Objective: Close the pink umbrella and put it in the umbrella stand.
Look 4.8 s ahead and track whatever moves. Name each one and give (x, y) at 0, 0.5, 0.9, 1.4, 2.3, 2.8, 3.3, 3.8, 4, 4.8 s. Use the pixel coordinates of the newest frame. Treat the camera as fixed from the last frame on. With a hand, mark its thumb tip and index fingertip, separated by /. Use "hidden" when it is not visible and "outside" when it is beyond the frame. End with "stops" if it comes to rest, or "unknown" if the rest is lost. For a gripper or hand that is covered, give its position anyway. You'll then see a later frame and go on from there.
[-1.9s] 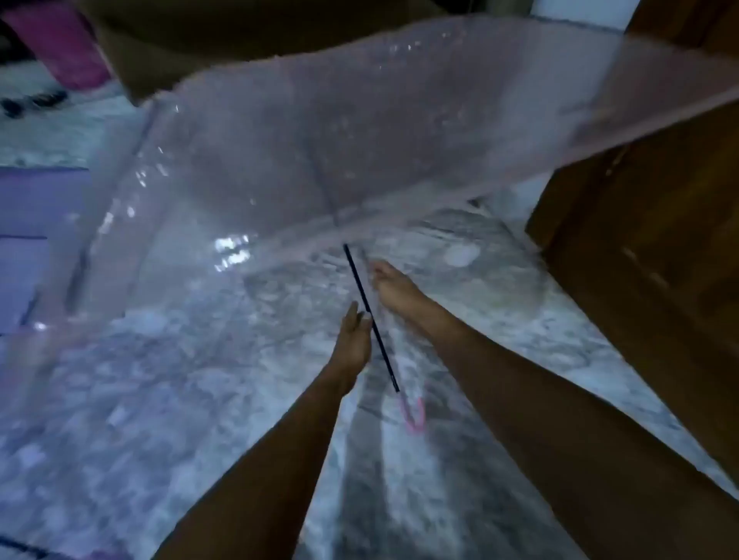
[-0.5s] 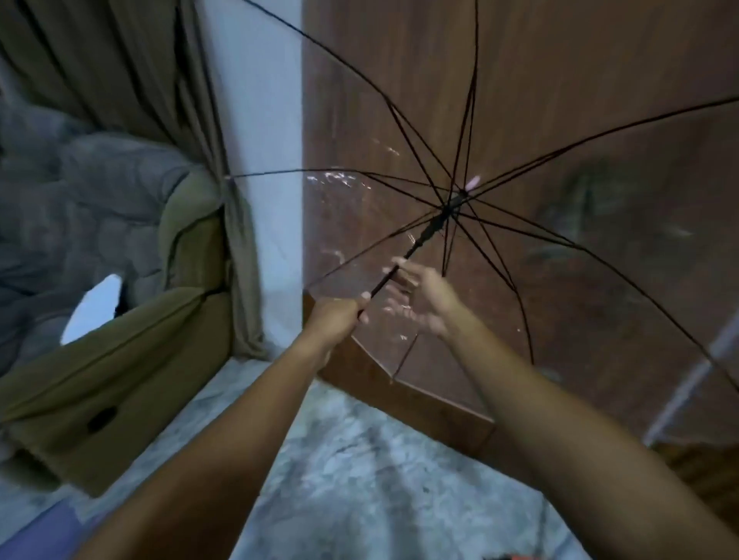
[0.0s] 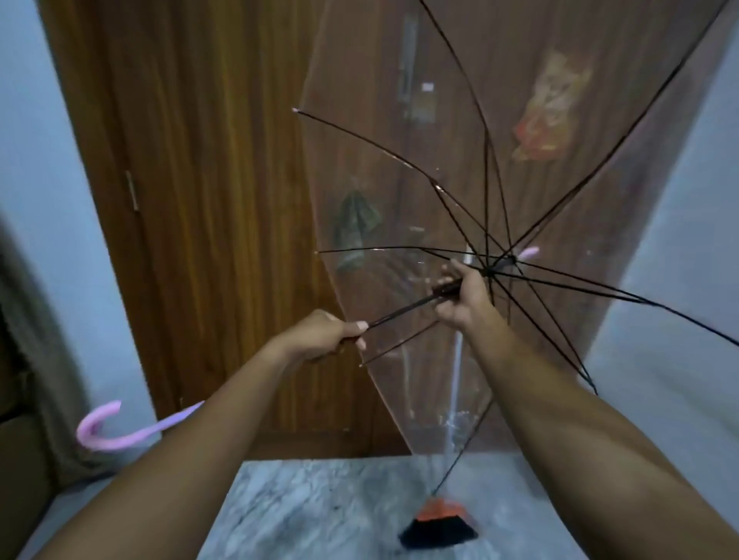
pink umbrella: (468, 281) (634, 292) outside (696, 272) (707, 265) (709, 266) (650, 237) (691, 160) (677, 176) (521, 140)
left hand: (365, 319)/(364, 344) (547, 310)/(537, 335) (547, 368)/(549, 395) (568, 349)/(571, 370) (594, 355)/(602, 377) (591, 354)/(602, 385) (560, 316)/(588, 339) (594, 298)/(596, 334) (581, 291)/(572, 320) (537, 223)/(513, 222)
right hand: (450, 265)/(447, 274) (560, 277)/(571, 293) (637, 269)/(664, 281) (562, 301)/(574, 313) (588, 268)/(588, 285) (568, 292)/(552, 312) (561, 315)/(541, 312) (601, 209)/(599, 212) (603, 239)/(620, 222) (576, 218)/(601, 181)

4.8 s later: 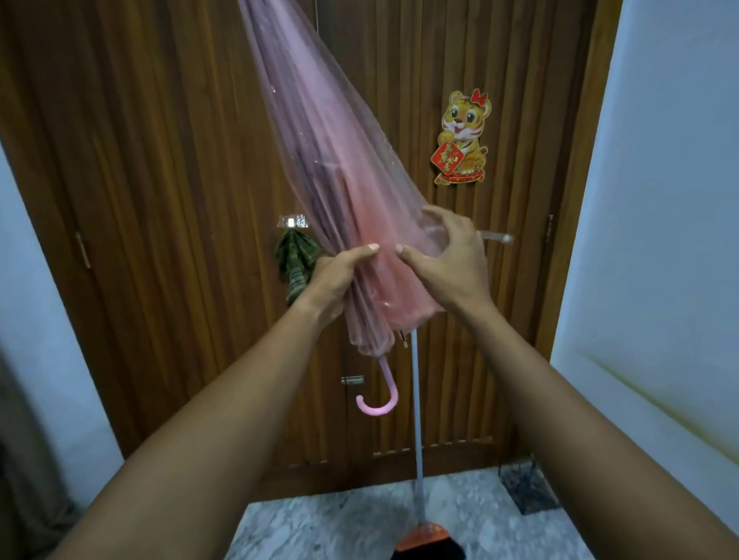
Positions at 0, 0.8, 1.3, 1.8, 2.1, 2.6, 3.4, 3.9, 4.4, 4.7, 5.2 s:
pink umbrella: (341, 185) (280, 176) (354, 272) (342, 357) (336, 350) (329, 341) (332, 336) (313, 356) (305, 366) (330, 350) (321, 336)
left hand: (380, 249)/(373, 249) (361, 247)/(366, 249) (393, 307)/(378, 326) (383, 345)/(374, 321) (367, 322)/(351, 303) (351, 312)/(338, 291) (362, 294)/(327, 263) (335, 314)/(343, 303) (330, 324)/(369, 301) (340, 303)/(359, 289) (345, 317)/(347, 306)
right hand: (398, 243)/(422, 209) (349, 321)/(368, 253) (429, 280)/(430, 260) (409, 321)/(393, 276) (391, 280)/(392, 271) (383, 338)/(384, 312) (353, 277)/(356, 296) (368, 292)/(365, 293) (352, 289)/(340, 286) (344, 272)/(341, 279) (334, 288)/(337, 287)

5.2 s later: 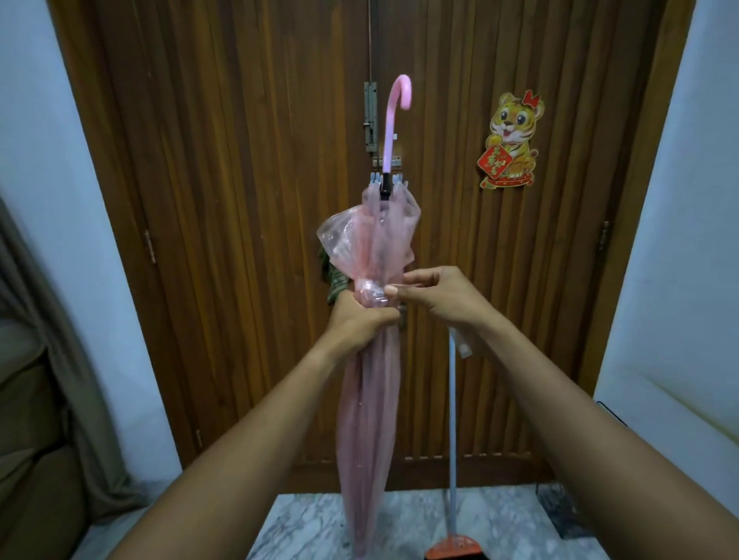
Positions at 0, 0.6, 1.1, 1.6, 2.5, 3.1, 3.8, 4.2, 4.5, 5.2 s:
pink umbrella: (372, 335) (377, 340) (378, 338) (378, 346) (373, 344) (392, 322) (381, 312) (387, 333) (380, 330) (377, 332)
left hand: (395, 318)/(396, 308) (390, 304)/(412, 307) (394, 325)/(397, 294) (386, 332)/(407, 319) (380, 325)/(398, 316) (395, 292)/(408, 304) (363, 262)/(388, 274) (409, 271)/(386, 272) (372, 268)/(381, 280) (374, 274)/(367, 271)
right hand: (387, 289)/(389, 288) (403, 285)/(402, 283) (387, 292)/(396, 288) (398, 291)/(397, 295) (400, 297)/(391, 283) (390, 302)/(399, 309) (392, 295)/(392, 291) (395, 301)/(391, 289) (372, 302)/(374, 291) (372, 312)/(372, 296)

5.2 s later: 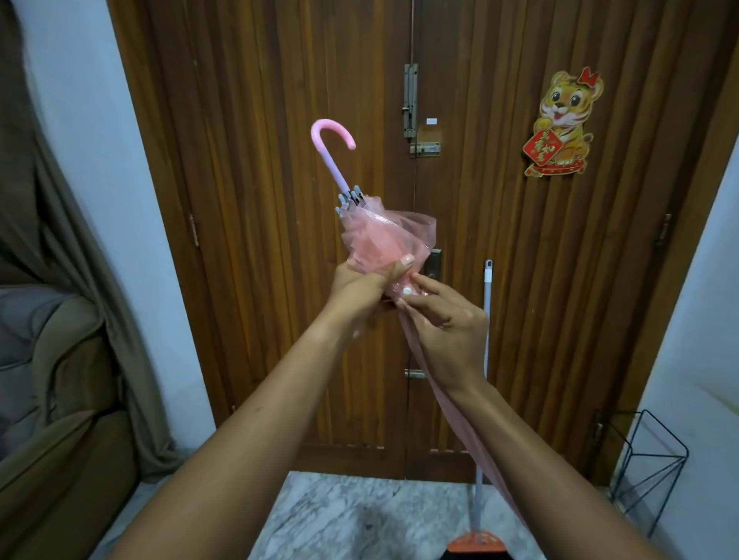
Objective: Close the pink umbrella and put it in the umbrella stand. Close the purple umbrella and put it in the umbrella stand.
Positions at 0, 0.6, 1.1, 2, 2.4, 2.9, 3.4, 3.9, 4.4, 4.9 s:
pink umbrella: (410, 323) (417, 312) (425, 311) (500, 334) (568, 340) (622, 333) (666, 346) (636, 413) (637, 395) hidden
left hand: (409, 264)/(402, 261) (410, 261)/(405, 256) (410, 267)/(410, 258) (490, 284)/(488, 267) (577, 292)/(576, 284) (629, 315)/(628, 312) (662, 343)/(661, 341) (635, 408)/(636, 409) (614, 388)/(614, 390) (458, 430)/(456, 425)
right hand: (405, 303)/(406, 287) (414, 282)/(418, 278) (427, 287)/(427, 281) (495, 302)/(484, 300) (565, 319)/(561, 309) (622, 330)/(625, 328) (663, 346)/(671, 347) (635, 416)/(640, 421) (629, 396)/(638, 402) (468, 409)/(466, 405)

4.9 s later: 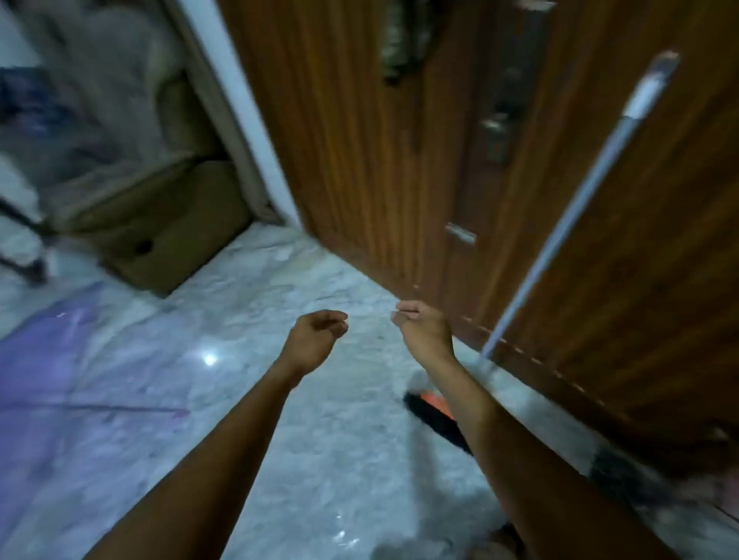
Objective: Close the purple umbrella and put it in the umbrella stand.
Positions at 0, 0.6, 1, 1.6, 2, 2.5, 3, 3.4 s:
purple umbrella: (40, 398) (40, 398) (40, 398) (25, 391) outside outside outside outside
left hand: (344, 331)/(349, 324) outside/(0, 447) (85, 406)/(96, 404) (112, 394)/(111, 395) (66, 333)/(69, 334) outside outside outside
right hand: (389, 316)/(390, 310) (26, 411)/(34, 410) (102, 375)/(107, 380) (85, 399)/(83, 400) (47, 336)/(55, 337) outside outside outside

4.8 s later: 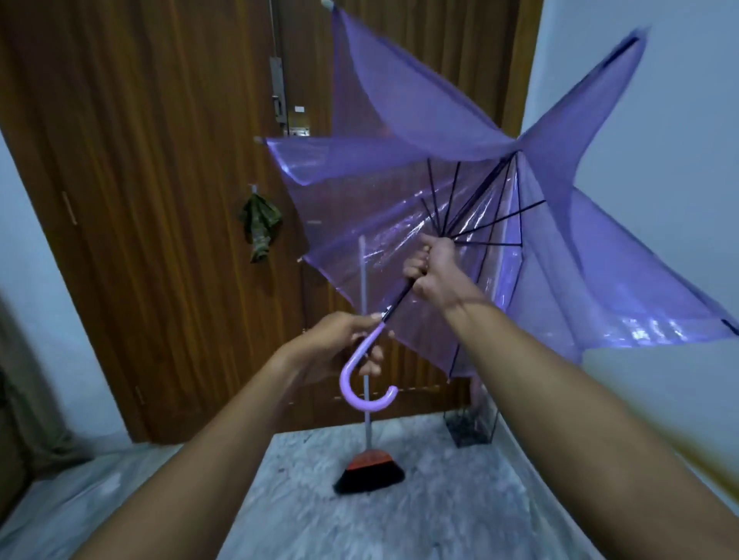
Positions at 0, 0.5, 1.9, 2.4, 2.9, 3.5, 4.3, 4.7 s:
purple umbrella: (456, 225) (427, 230) (263, 231) (265, 209) (250, 260) (210, 336) (225, 315) (276, 335)
left hand: (381, 314)/(392, 335) (383, 293)/(392, 311) (273, 231)/(241, 234) (304, 241)/(301, 240) (296, 301)/(292, 233) (289, 297)/(273, 271) (274, 288)/(257, 270) (303, 303)/(304, 291)
right hand: (416, 244)/(431, 250) (392, 247)/(392, 269) (318, 345)/(330, 325) (281, 292)/(315, 237) (322, 281)/(311, 234) (337, 257)/(340, 227) (307, 264)/(320, 265) (338, 294)/(341, 301)

